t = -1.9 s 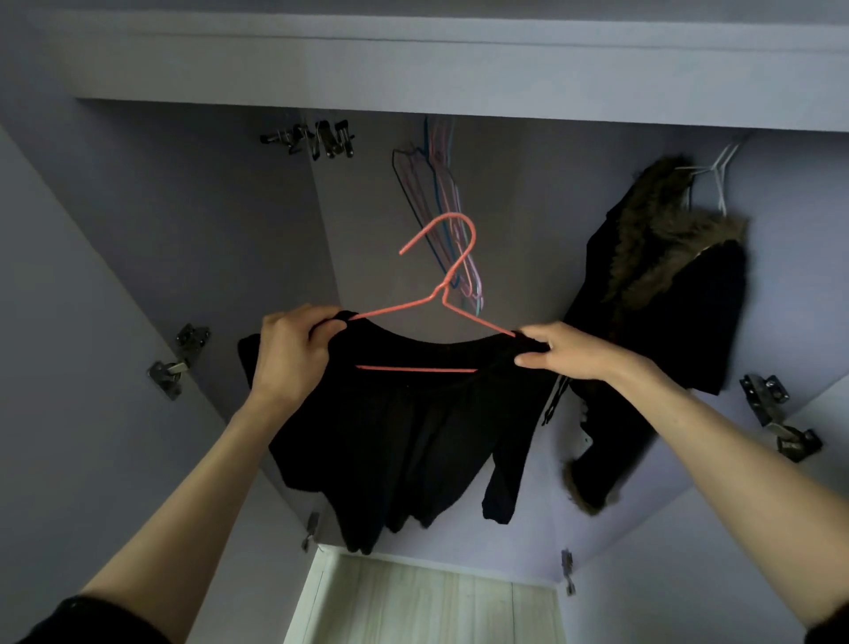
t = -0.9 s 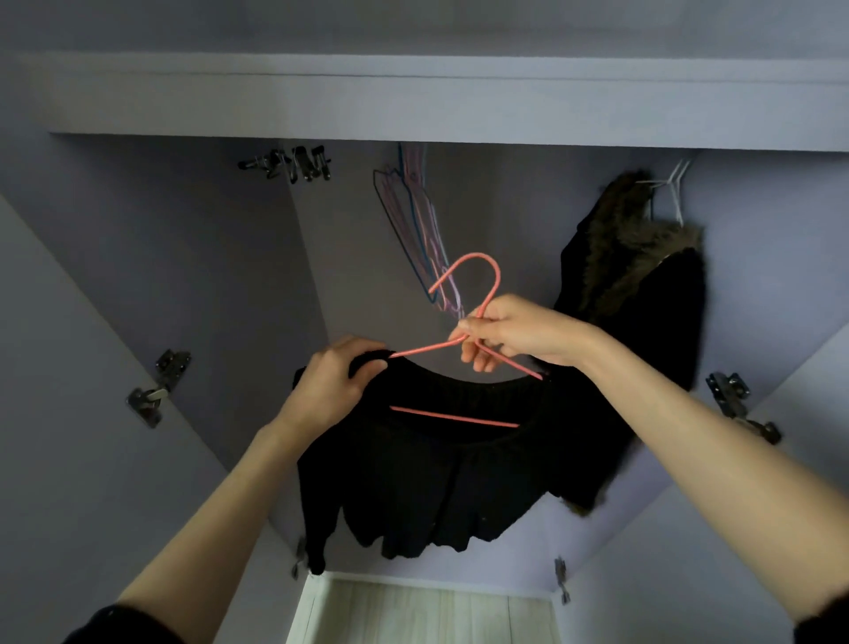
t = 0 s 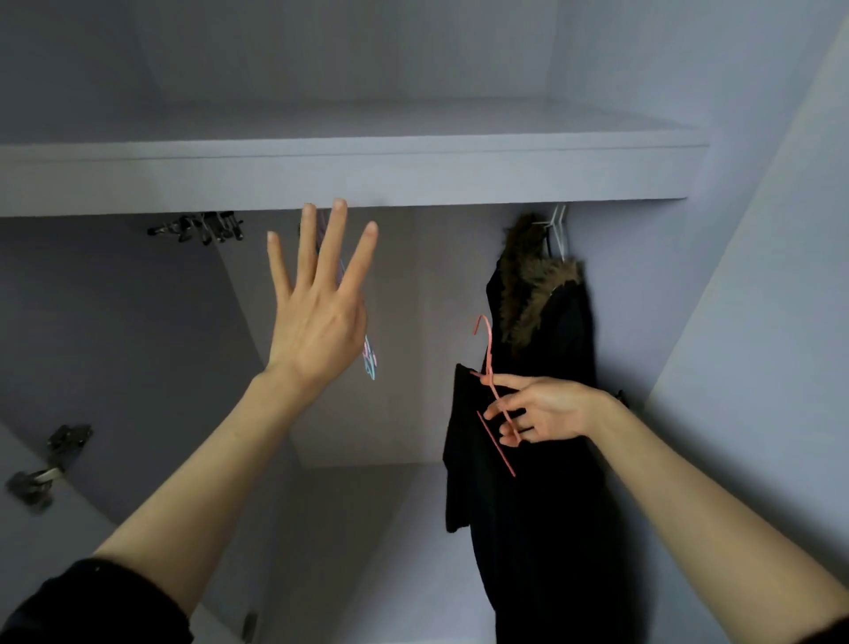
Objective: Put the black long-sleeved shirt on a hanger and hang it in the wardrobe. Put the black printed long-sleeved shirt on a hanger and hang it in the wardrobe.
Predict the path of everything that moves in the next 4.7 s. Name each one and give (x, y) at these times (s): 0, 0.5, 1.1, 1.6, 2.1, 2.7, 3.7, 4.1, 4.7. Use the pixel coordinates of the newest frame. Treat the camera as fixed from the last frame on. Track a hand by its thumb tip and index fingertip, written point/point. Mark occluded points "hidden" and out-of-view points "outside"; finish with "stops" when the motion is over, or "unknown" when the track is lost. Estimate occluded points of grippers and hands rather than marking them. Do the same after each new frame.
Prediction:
plain black long-sleeved shirt: (524, 524) (474, 423) (499, 374) (520, 363) (519, 362) (508, 357) stops
coral hanger: (490, 376) (500, 298) (526, 229) (537, 226) stops
left hand: (339, 293)/(360, 221) (338, 271)/(367, 194) (336, 266)/(369, 190) (334, 267)/(365, 190) (332, 274)/(363, 191) (456, 427)/(470, 397) unknown
right hand: (498, 411)/(476, 384) (497, 332)/(490, 308) (528, 266)/(525, 249) (541, 250)/(537, 237) (527, 271)/(540, 242) (531, 435)/(530, 415) unknown

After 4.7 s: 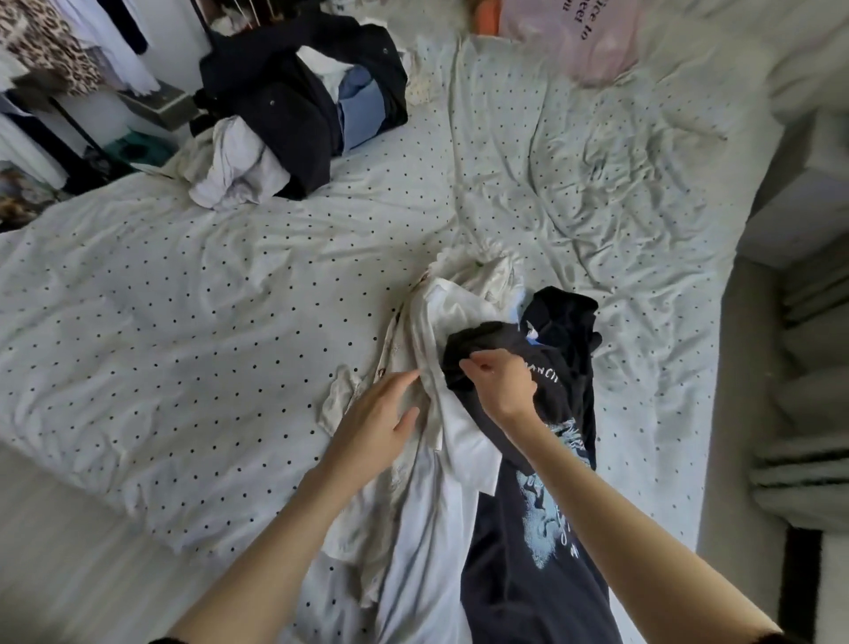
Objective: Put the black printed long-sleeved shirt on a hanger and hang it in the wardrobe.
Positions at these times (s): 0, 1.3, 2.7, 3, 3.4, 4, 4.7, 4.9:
black printed long-sleeved shirt: (531, 498) outside hidden hidden hidden hidden hidden hidden
left hand: (416, 402)/(417, 364) outside unknown
right hand: (463, 360)/(461, 376) outside unknown

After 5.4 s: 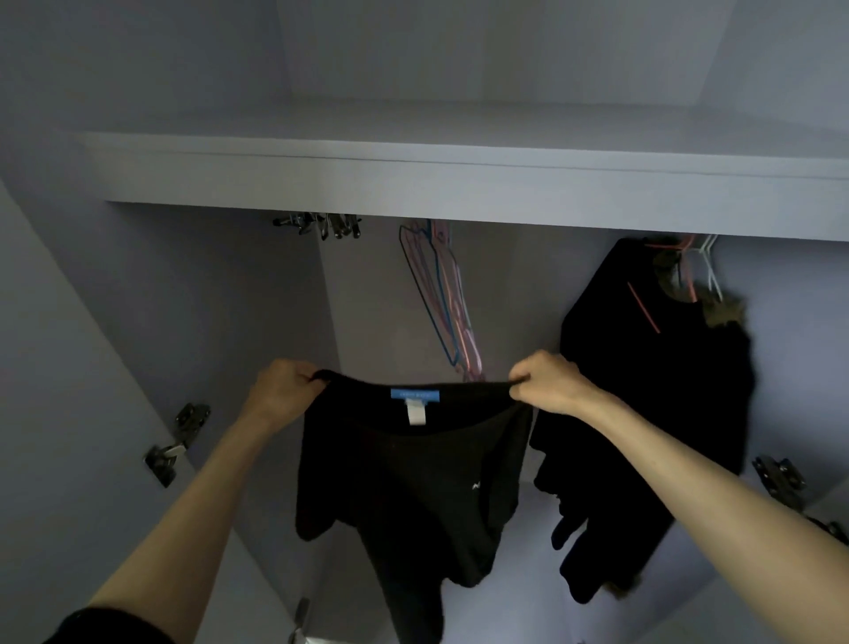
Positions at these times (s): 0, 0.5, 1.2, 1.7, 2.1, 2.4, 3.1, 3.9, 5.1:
black printed long-sleeved shirt: (418, 485) (366, 496) (367, 507) (396, 519) (388, 546) (399, 554) (421, 556) (414, 558) (391, 527)
light blue hanger: (472, 370) (472, 370) (489, 302) (523, 369) (549, 449) (571, 463) (611, 468) (522, 434) (456, 404)
left hand: (320, 379)/(327, 383) (354, 388)/(363, 390) (338, 397)/(351, 398) (371, 413)/(383, 416) (379, 436)/(386, 441) (383, 444)/(392, 447) (403, 452)/(409, 458) (386, 422)/(386, 433) (265, 400)/(271, 381)
right hand: (517, 390)/(522, 397) (483, 321)/(473, 322) (494, 307)/(478, 297) (521, 359)/(523, 371) (560, 408)/(548, 434) (566, 429)/(584, 473) (647, 465)/(639, 494) (552, 427)/(558, 458) (478, 394)/(486, 428)

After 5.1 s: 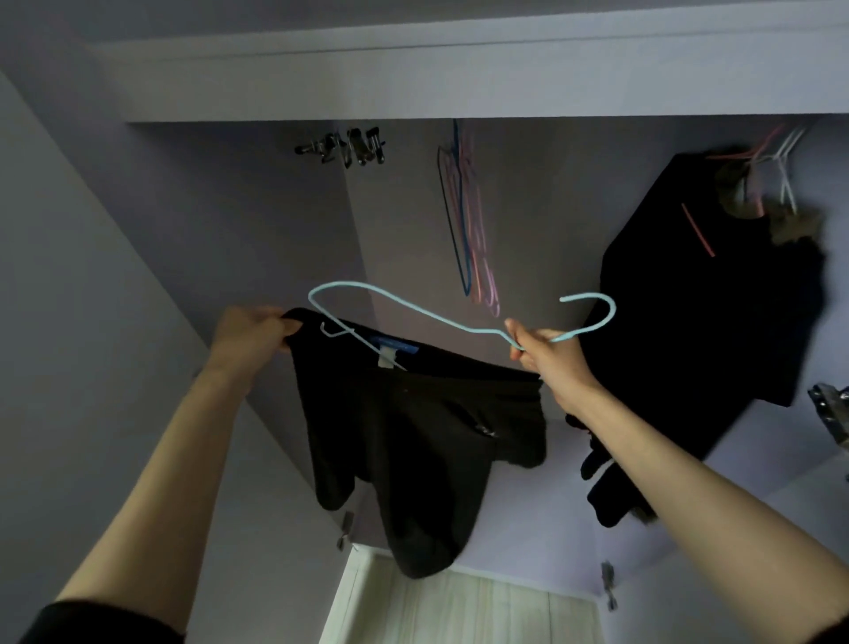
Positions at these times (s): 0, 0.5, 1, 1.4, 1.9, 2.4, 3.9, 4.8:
black printed long-sleeved shirt: (418, 445) (483, 429) (451, 459) (402, 459) (461, 455) (560, 508) (662, 308) (685, 309)
light blue hanger: (484, 335) (479, 322) (496, 310) (439, 302) (477, 314) (581, 394) (723, 196) (762, 161)
left hand: (293, 325)/(298, 307) (387, 328)/(382, 348) (402, 330)/(410, 328) (348, 319)/(354, 310) (392, 337)/(400, 326) (445, 361)/(458, 345) (549, 188)/(636, 64) (611, 307)/(630, 238)
right hand: (506, 321)/(513, 355) (456, 304)/(486, 334) (463, 309)/(477, 330) (533, 368)/(531, 363) (481, 315)/(486, 336) (579, 389)/(583, 418) (710, 177)/(696, 170) (739, 313)/(729, 296)

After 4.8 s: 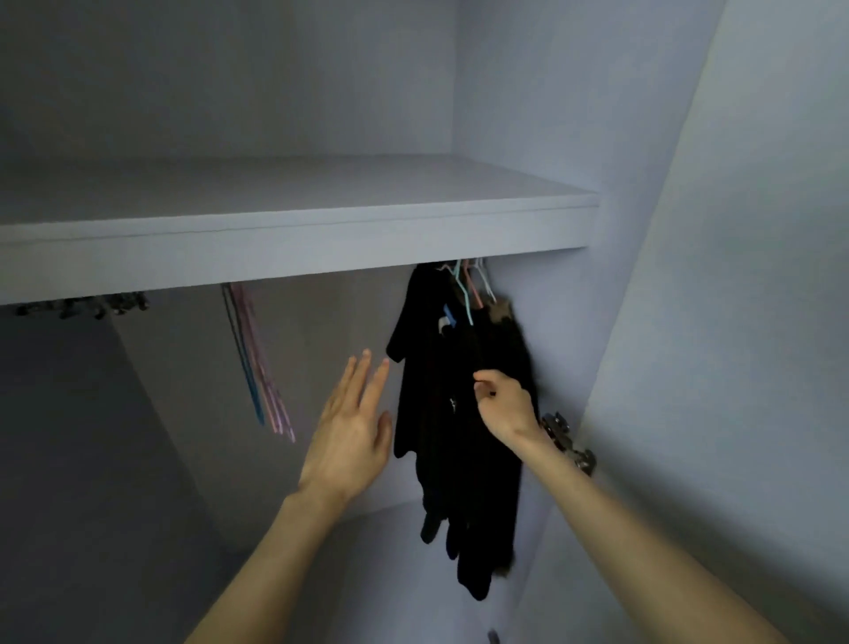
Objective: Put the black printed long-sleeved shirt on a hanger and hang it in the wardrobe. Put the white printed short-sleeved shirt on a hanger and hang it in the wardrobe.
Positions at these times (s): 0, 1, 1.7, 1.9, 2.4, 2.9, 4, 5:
white printed short-sleeved shirt: hidden hidden hidden hidden hidden hidden outside (325, 593)

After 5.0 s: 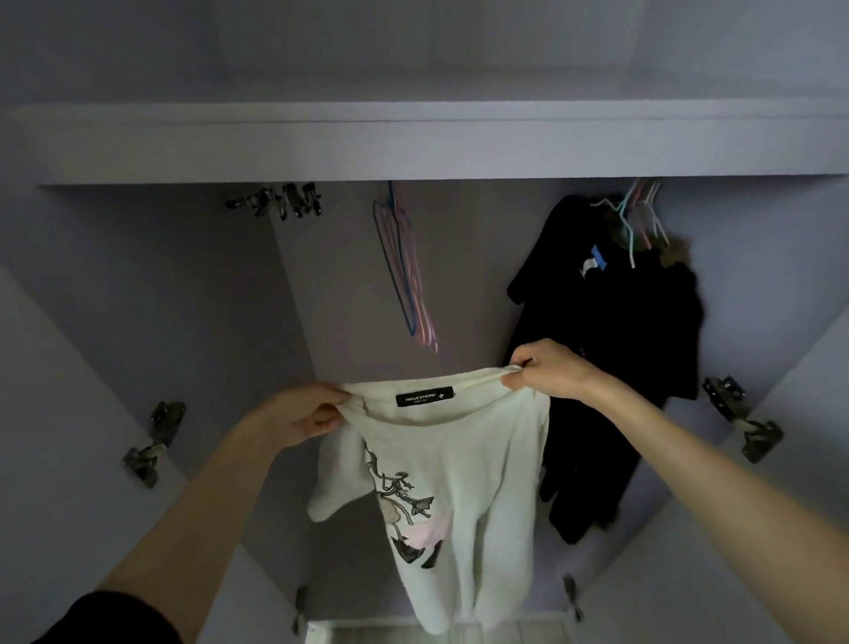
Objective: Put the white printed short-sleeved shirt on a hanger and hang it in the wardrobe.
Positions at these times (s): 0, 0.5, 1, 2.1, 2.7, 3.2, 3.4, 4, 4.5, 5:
white printed short-sleeved shirt: (444, 491) (396, 469) (332, 496) (400, 494) (395, 534) (401, 515) (408, 506) (401, 500) (399, 484) (448, 469)
light pink hanger: (419, 285) (419, 285) (422, 279) (549, 387) (554, 401) (545, 362) (504, 363) (454, 373) (460, 386) (490, 383)
left hand: (348, 404)/(350, 394) (347, 362)/(353, 361) (306, 364)/(307, 367) (374, 392)/(381, 388) (378, 409)/(379, 413) (388, 406)/(388, 410) (391, 397)/(393, 401) (374, 366)/(383, 363) (331, 369)/(340, 366) (337, 394)/(342, 408)
right hand: (501, 382)/(513, 385) (454, 319)/(449, 322) (417, 272)/(411, 270) (538, 352)/(538, 383) (574, 393)/(571, 400) (554, 350)/(566, 361) (527, 355)/(530, 362) (469, 377)/(474, 383) (481, 378)/(495, 399) (480, 383)/(501, 399)

